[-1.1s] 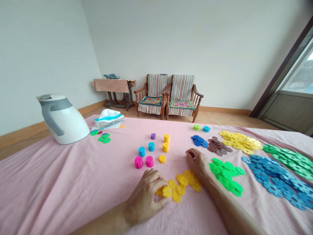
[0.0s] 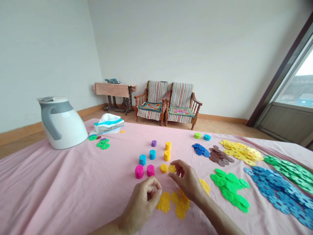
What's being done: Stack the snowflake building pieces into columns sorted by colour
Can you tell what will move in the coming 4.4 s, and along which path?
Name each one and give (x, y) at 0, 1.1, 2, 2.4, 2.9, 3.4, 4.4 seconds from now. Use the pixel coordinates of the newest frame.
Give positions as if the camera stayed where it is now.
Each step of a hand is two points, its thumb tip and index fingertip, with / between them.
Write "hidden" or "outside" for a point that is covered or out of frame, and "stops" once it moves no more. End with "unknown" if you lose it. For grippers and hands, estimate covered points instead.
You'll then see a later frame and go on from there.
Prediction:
yellow snowflake piece: (172, 169) (163, 166) (163, 167) (163, 167) (163, 167) (163, 167) hidden
yellow snowflake piece: hidden hidden (185, 192) (184, 192) (179, 188) (177, 180) (164, 166)
left hand: (162, 190)/(160, 193) (161, 194)/(161, 199) stops
right hand: (171, 174)/(170, 167) (165, 170)/(163, 165) (194, 191)/(184, 187) (193, 201)/(183, 189) (185, 201)/(178, 185) (182, 186)/(177, 180) (164, 169)/(164, 163)

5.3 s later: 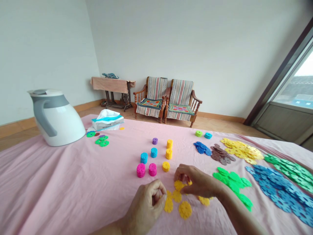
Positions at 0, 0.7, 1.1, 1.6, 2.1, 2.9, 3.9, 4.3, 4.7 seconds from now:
yellow snowflake piece: (179, 185) (170, 160) (166, 164) (166, 165) (166, 165) (165, 167) (166, 167) hidden hidden
yellow snowflake piece: hidden hidden hidden hidden hidden hidden (177, 184) (168, 165) (166, 166)
right hand: (186, 192)/(178, 184) (170, 164)/(168, 159) (167, 168)/(165, 162) (167, 169)/(165, 161) (166, 171)/(163, 160) (164, 171)/(161, 166) (183, 187)/(177, 184) (172, 163)/(172, 164) (172, 161)/(172, 162)

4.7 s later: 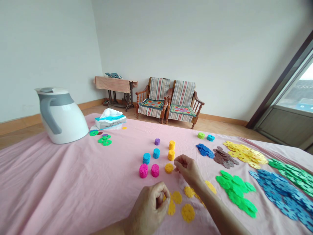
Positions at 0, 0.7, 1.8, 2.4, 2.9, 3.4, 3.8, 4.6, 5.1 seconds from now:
left hand: (167, 199)/(169, 204) (167, 199)/(169, 204) (166, 199)/(171, 190) (167, 199)/(171, 195) (166, 199)/(171, 196) (168, 198)/(171, 198) (167, 198)/(171, 199) (167, 200)/(170, 203) (167, 199)/(170, 204)
right hand: (175, 162)/(174, 163) (176, 180)/(169, 181) (179, 172)/(172, 166) (178, 172)/(172, 168) (191, 166)/(185, 165) (181, 173)/(173, 171) (179, 170)/(172, 163) (165, 175)/(161, 169) (165, 175)/(161, 168)

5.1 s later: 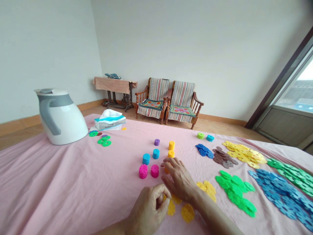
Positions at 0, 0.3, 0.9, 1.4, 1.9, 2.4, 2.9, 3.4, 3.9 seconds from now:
yellow snowflake piece: hidden hidden (166, 205) (167, 207) (167, 206) (172, 198) (172, 166) stops
left hand: (167, 199)/(170, 204) (165, 203)/(170, 203) (167, 213)/(173, 207) (167, 214)/(172, 207) (167, 212)/(173, 206) (166, 202)/(172, 188) (170, 168)/(177, 156) stops
right hand: (164, 176)/(161, 169) (181, 160)/(179, 158) (195, 162)/(192, 163) (196, 163)/(192, 163) stops

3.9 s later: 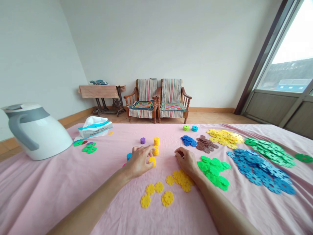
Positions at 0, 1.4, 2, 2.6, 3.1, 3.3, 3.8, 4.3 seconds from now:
yellow snowflake piece: (159, 187) (159, 187) (158, 188) (153, 165) (152, 159) stops
left hand: (150, 162)/(156, 152) (156, 195)/(161, 188) (156, 195)/(160, 187) (152, 170)/(156, 164) (151, 163)/(155, 157) (151, 164)/(155, 158) (152, 163)/(155, 158) (148, 192)/(149, 189)

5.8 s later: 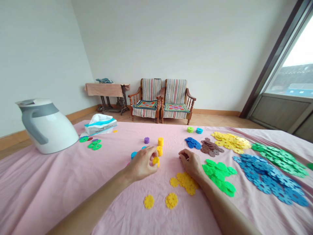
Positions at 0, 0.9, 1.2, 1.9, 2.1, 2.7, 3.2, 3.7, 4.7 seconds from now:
yellow snowflake piece: (174, 182) (174, 182) (174, 182) (174, 182) (174, 182) (174, 182) (174, 182) (168, 186) (156, 162)
left hand: (154, 164)/(157, 160) (154, 163)/(158, 160) (155, 163)/(159, 160) (154, 163)/(158, 160) (153, 164)/(157, 160) (158, 170)/(160, 169) (177, 192)/(177, 184) (167, 191)/(169, 184) (156, 164)/(157, 163)

